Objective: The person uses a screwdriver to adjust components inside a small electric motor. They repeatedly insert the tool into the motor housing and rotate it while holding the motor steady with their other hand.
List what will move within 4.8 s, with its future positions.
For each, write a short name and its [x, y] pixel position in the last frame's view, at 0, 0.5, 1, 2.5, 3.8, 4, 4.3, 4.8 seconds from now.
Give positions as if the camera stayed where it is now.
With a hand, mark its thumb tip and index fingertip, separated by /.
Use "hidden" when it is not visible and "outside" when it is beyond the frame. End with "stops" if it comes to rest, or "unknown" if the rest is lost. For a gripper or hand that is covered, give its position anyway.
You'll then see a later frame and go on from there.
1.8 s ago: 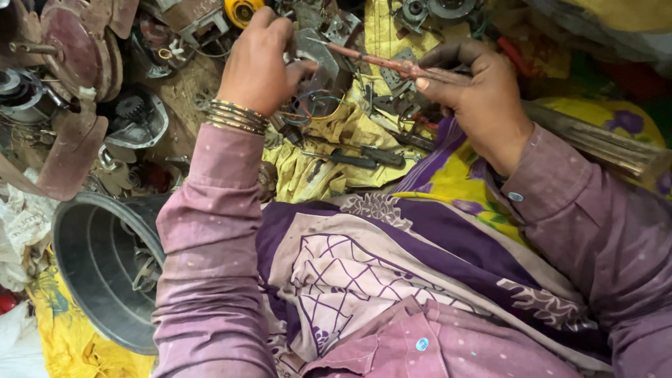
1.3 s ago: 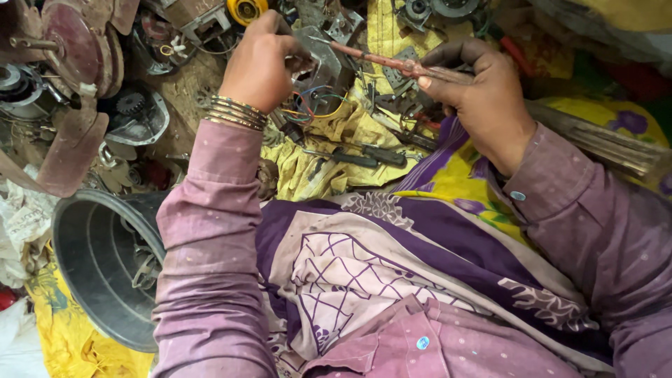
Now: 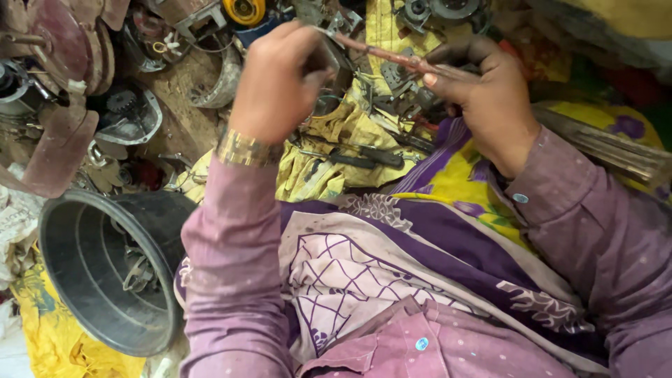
red-handled screwdriver: [393, 58] [400, 21] [393, 31] [397, 24] [394, 34] stops
left hand: [329, 73]/[315, 63] [359, 94]/[361, 88] [364, 88]/[366, 79] [374, 102]/[376, 89] [364, 153]/[355, 145] [372, 156]/[354, 151] [369, 151]/[356, 147] [360, 149]/[353, 147]
right hand: [427, 79]/[433, 57] [434, 49]/[439, 31] [428, 57]/[435, 42] [434, 51]/[439, 39] stops

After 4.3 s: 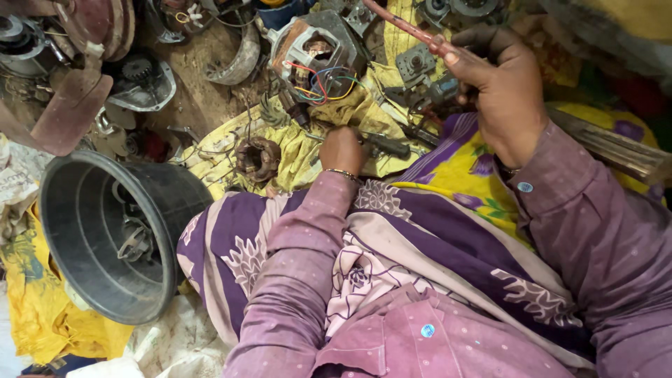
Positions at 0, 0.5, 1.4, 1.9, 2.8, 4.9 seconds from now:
red-handled screwdriver: [414, 30] [415, 31] [413, 28] [405, 23] [407, 26] [300, 82]
left hand: [371, 146]/[358, 141] [361, 144]/[355, 141] [386, 139]/[382, 131] [350, 106]/[365, 113] [389, 137]/[392, 128] [90, 64]/[126, 61]
right hand: [451, 56]/[457, 44] [452, 58]/[459, 43] [454, 56]/[457, 41] [456, 53]/[454, 40] [456, 56]/[456, 42] [337, 100]/[336, 93]

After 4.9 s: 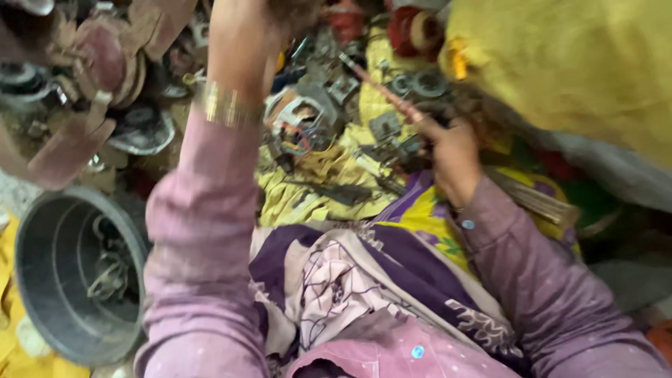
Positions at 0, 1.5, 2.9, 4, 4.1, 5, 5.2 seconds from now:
red-handled screwdriver: [386, 94] [459, 74] [360, 84] [453, 31] [453, 31] [328, 176] [317, 196]
small electric motor with coloured wires: [297, 118] [372, 93] [377, 90] [374, 93] [377, 92] [368, 92] [369, 92]
left hand: [246, 14]/[275, 23] [349, 120]/[340, 64] [364, 118]/[366, 45] [353, 126]/[367, 52] [352, 114]/[371, 49] [353, 96]/[360, 53] [356, 98]/[362, 56]
right hand: [417, 119]/[414, 113] [487, 121]/[480, 105] [397, 100]/[407, 85] [435, 73]/[453, 92] [432, 74]/[446, 91] [362, 189]/[367, 179] [364, 198]/[360, 183]

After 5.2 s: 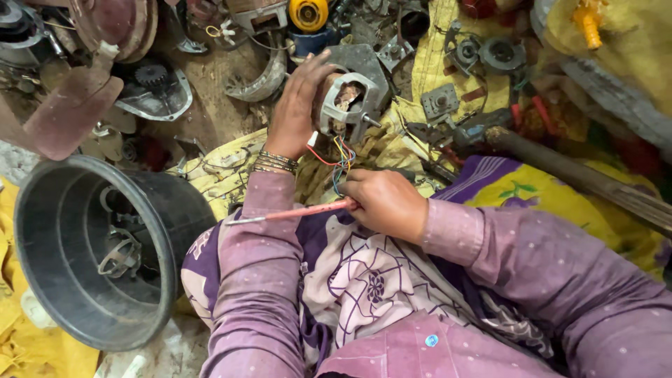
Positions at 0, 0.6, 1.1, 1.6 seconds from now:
red-handled screwdriver: [304, 211] [339, 154] [450, 39] [479, 30]
small electric motor with coloured wires: [343, 101] [348, 98] [347, 84] [268, 108]
left hand: [332, 107]/[332, 65] [345, 148]/[341, 71] [361, 96]/[368, 88] [216, 104]/[219, 90]
right hand: [352, 208]/[346, 193] [350, 171]/[362, 168] [414, 70]/[410, 79] [445, 45]/[433, 58]

